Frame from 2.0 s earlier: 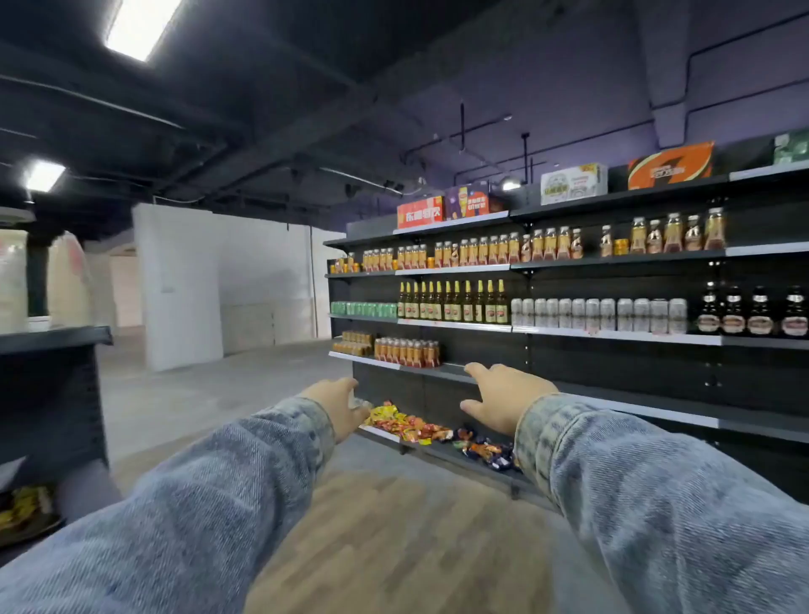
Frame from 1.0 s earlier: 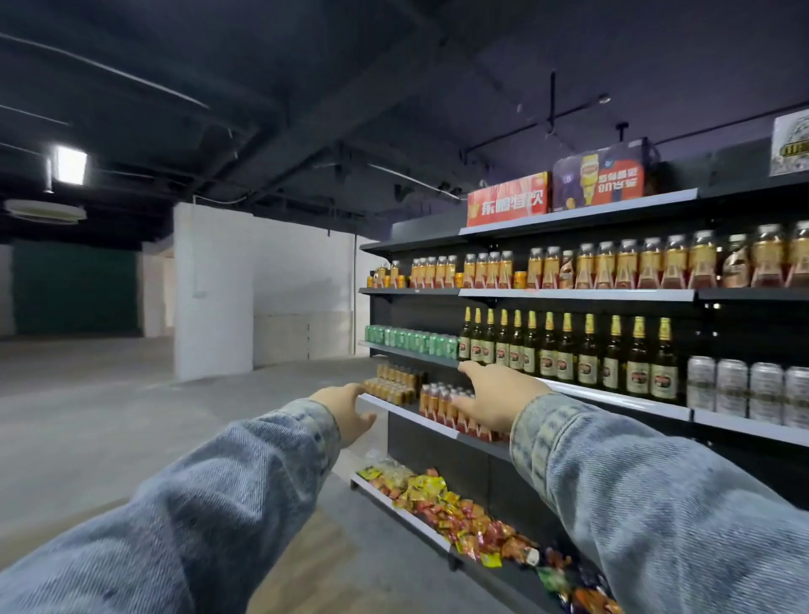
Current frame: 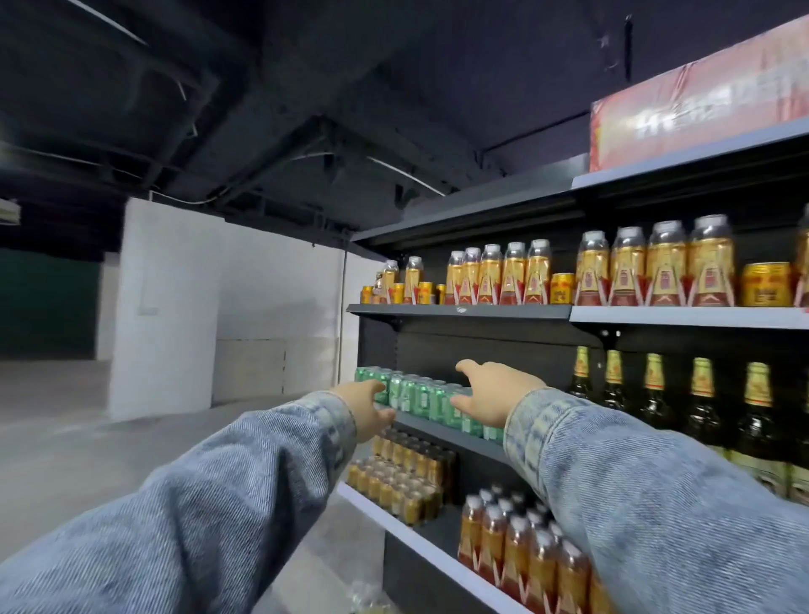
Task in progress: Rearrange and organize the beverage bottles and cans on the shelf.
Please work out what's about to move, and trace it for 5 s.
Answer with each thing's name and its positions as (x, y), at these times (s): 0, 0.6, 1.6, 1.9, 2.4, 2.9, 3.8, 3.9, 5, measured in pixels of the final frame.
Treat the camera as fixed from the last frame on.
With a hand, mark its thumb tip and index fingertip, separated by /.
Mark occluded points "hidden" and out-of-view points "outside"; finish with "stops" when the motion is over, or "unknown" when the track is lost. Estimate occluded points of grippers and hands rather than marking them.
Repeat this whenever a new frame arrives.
gold and red Dongpeng drink bottle: (413, 281) (413, 281) (413, 281) (412, 280) (402, 271) (441, 276) (545, 263) (556, 262) (584, 262)
left hand: (396, 405)/(385, 382) (382, 343)/(378, 332) (409, 294)/(406, 291) (411, 296)/(405, 295) (401, 280)/(410, 277) (438, 282)/(446, 282) (530, 263)/(535, 263) (547, 266)/(549, 259) (572, 289)/(564, 245)
right hand: (451, 389)/(456, 364) (402, 333)/(410, 321) (399, 265)/(424, 247) (405, 267)/(425, 254) (394, 253)/(420, 240) (431, 253)/(450, 253) (527, 239)/(542, 240) (534, 238)/(561, 228) (555, 238)/(583, 222)

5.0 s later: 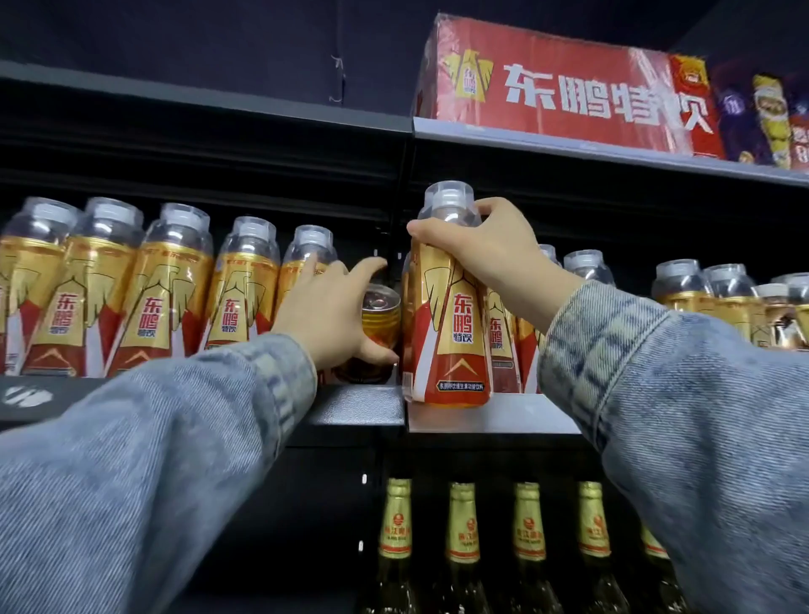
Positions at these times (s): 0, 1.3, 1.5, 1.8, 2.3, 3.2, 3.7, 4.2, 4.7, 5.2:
gold and red Dongpeng drink bottle: (449, 295) (370, 307) (370, 311) (373, 307) (373, 307) (373, 307) hidden hidden hidden hidden
gold Red Bull can: (370, 333) (298, 357) (299, 357) (310, 356) (287, 354) outside outside outside outside outside
left hand: (407, 355)/(386, 253) (333, 336)/(294, 257) (335, 338)/(287, 256) (354, 341)/(268, 245) (324, 421)/(270, 274) outside outside outside outside outside
right hand: (408, 220)/(456, 207) (334, 246)/(389, 243) (340, 248)/(389, 238) (306, 263)/(352, 252) (257, 321)/(285, 329) outside outside outside outside outside

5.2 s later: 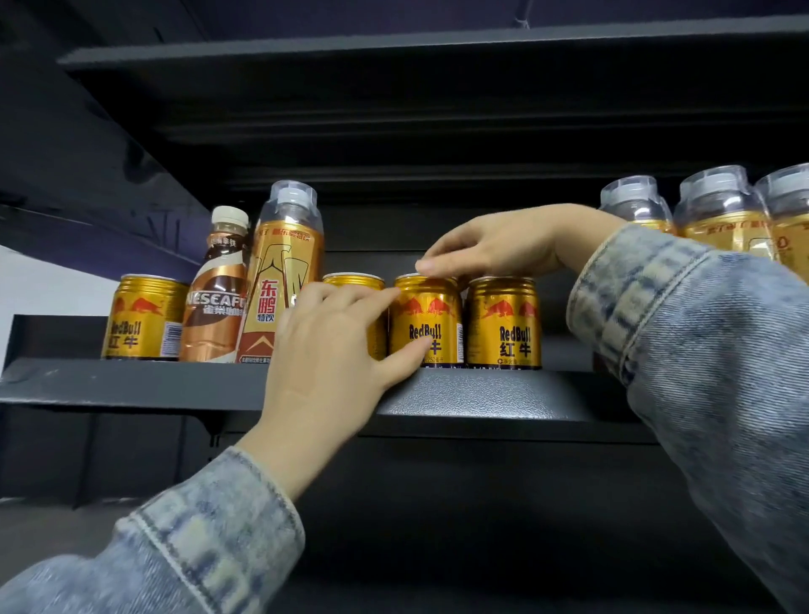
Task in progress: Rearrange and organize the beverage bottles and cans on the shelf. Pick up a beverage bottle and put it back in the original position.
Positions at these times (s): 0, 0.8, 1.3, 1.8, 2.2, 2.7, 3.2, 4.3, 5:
gold and red Dongpeng drink bottle: (282, 272) (282, 272) (282, 272) (282, 272) (282, 279) (280, 268) (337, 165) outside outside
left hand: (438, 332)/(401, 287) (426, 262)/(426, 264) (330, 313)/(318, 284) (325, 340)/(320, 306) (283, 331)/(260, 279) (287, 316)/(251, 278) (372, 233)/(360, 218) outside outside
right hand: (408, 275)/(417, 277) (457, 290)/(467, 289) (272, 267)/(321, 276) (300, 293)/(338, 284) (231, 198)/(318, 201) (243, 200)/(305, 203) (279, 53)/(353, 94) outside outside

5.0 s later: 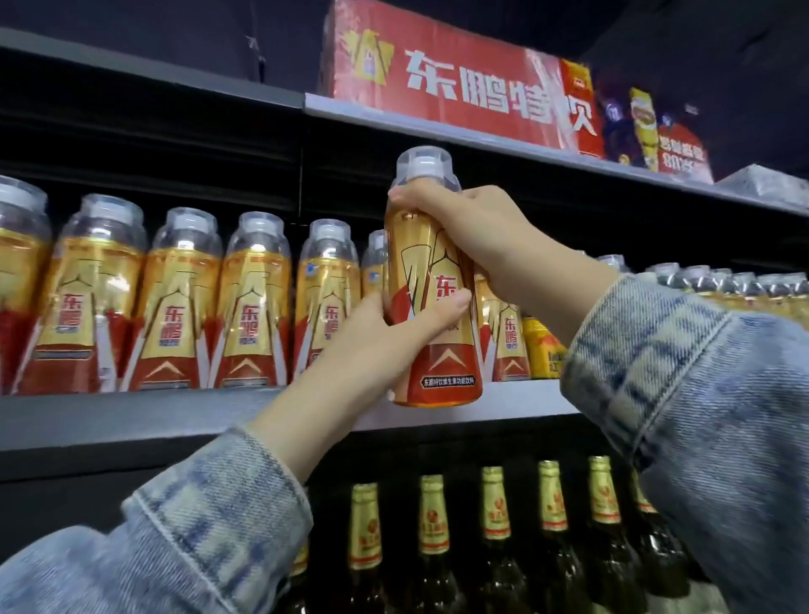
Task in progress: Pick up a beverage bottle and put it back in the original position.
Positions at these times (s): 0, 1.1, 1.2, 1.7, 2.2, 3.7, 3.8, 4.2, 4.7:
gold and red Dongpeng drink bottle: (431, 279) (641, 296) (637, 299) (623, 302) (583, 276) (583, 313) (583, 313) (583, 313) hidden
gold Red Bull can: (545, 347) (545, 347) (545, 347) (554, 349) (606, 323) (608, 353) (608, 354) (558, 336) (325, 347)
left hand: (473, 298)/(438, 287) (584, 303)/(548, 276) (575, 324)/(532, 293) (581, 347)/(526, 313) (609, 308)/(568, 234) (610, 334)/(531, 234) (607, 335)/(539, 232) (486, 350)/(493, 403) (276, 391)/(324, 435)
right hand: (385, 195)/(405, 226) (631, 229)/(627, 255) (628, 233)/(626, 258) (615, 242)/(617, 267) (585, 216)/(579, 238) (594, 324)/(557, 296) (575, 330)/(564, 302) (550, 291)/(508, 309) (297, 280)/(285, 299)

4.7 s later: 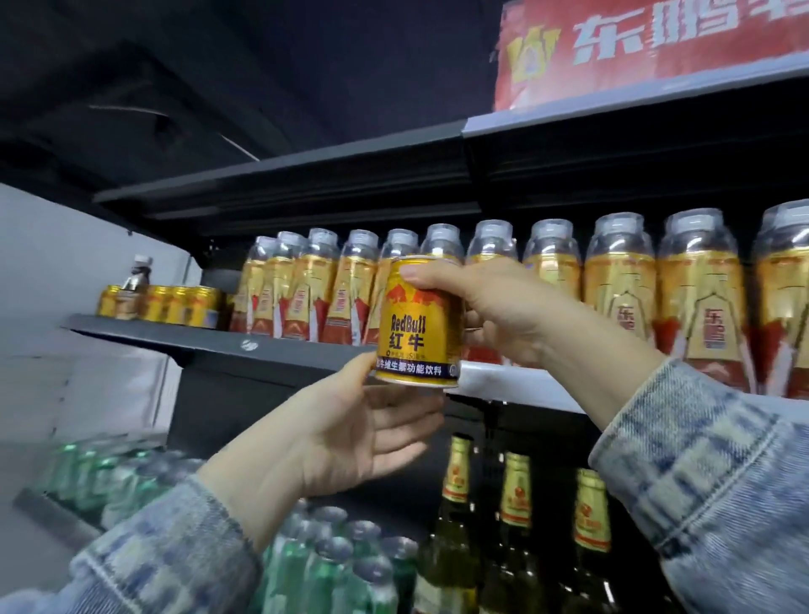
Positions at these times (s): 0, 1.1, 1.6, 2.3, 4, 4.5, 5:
gold Red Bull can: (420, 322) (103, 271) (116, 277) (132, 304) (124, 302) (124, 302) hidden
brown Nescafe coffee bottle: (133, 289) (133, 289) (148, 291) (164, 291) (132, 258) (148, 259) (282, 255)
left hand: (399, 350)/(434, 387) (100, 291)/(111, 304) (128, 263)/(130, 256) (146, 264)/(153, 269) (85, 247)/(125, 259) (83, 274)/(128, 277) (222, 268)/(222, 281)
right hand: (394, 276)/(411, 289) (89, 246)/(134, 253) (122, 256)/(147, 266) (141, 292)/(165, 294) (92, 234)/(106, 243) (110, 229)/(125, 237) (236, 214)/(260, 234)

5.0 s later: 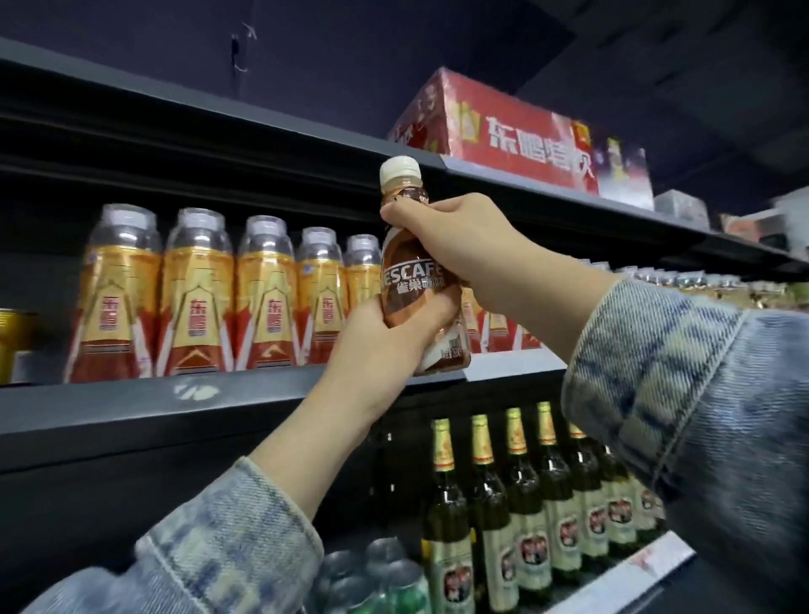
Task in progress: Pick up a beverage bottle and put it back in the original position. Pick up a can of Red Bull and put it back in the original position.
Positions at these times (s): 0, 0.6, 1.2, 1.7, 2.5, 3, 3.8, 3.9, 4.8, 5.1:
brown Nescafe coffee bottle: (421, 268) (652, 277) (786, 281) outside outside (806, 291) (788, 292) (785, 291) (758, 306) (767, 307)
gold Red Bull can: hidden hidden hidden hidden (780, 315) (780, 315) (789, 312) (803, 305) (800, 311) (800, 312)
left hand: (453, 288)/(449, 303) (684, 287)/(672, 293) outside/(803, 290) outside outside (797, 286)/(786, 283) (788, 313)/(763, 296) (802, 307)/(777, 287) stops
right hand: (376, 211)/(386, 239) (627, 241)/(635, 256) (763, 254)/(769, 265) (802, 276)/(802, 283) (799, 282)/(805, 291) (800, 277)/(805, 286) (793, 277)/(783, 284) (792, 276)/(779, 282) (762, 291)/(755, 284) (764, 292)/(767, 297)

